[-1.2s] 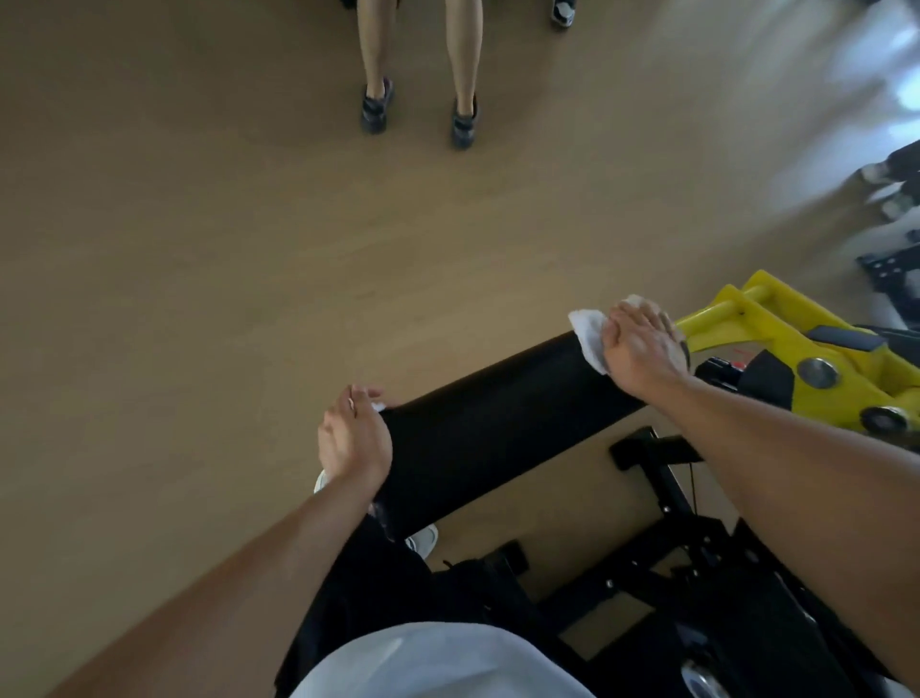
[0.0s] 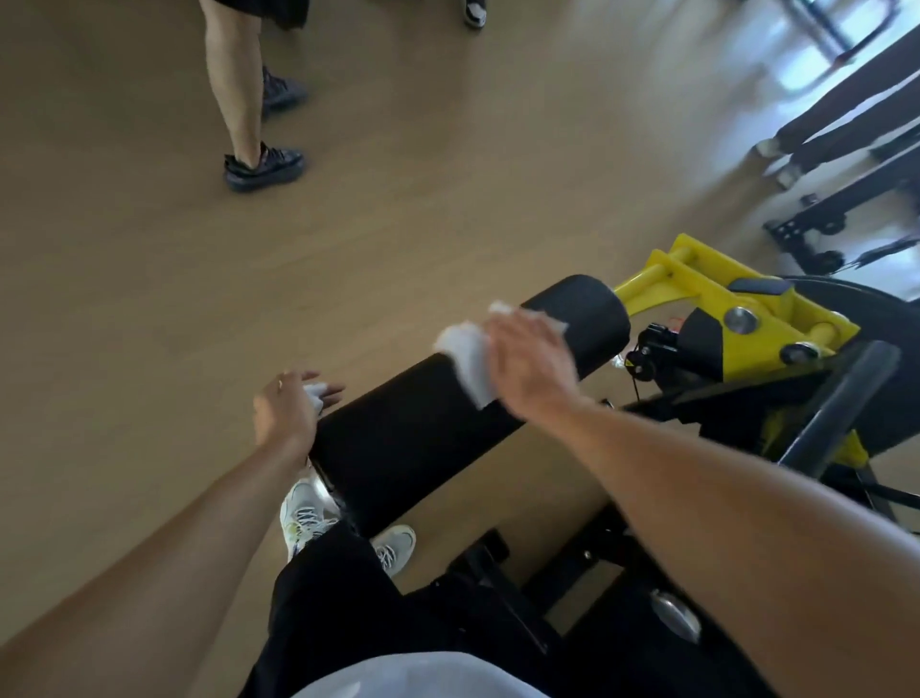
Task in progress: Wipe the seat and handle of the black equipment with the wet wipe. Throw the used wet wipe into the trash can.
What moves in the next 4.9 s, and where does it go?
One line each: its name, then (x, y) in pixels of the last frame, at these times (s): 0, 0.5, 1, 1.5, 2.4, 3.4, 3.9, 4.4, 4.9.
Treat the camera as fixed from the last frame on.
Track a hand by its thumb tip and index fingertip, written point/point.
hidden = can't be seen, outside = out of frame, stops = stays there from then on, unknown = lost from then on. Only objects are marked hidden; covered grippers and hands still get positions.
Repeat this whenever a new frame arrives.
white wet wipe: (474, 357) (405, 411) (496, 337) (373, 423) outside outside hidden hidden outside
small crumpled white wipe: (315, 394) (337, 401) (332, 404) (311, 412) hidden hidden hidden hidden hidden
left hand: (298, 379)/(322, 374) (323, 389)/(350, 392) (321, 386)/(350, 389) (305, 379)/(320, 389) outside unknown
right hand: (487, 344)/(487, 330) (414, 411)/(412, 378) (491, 330)/(499, 315) (332, 437)/(347, 412) outside unknown

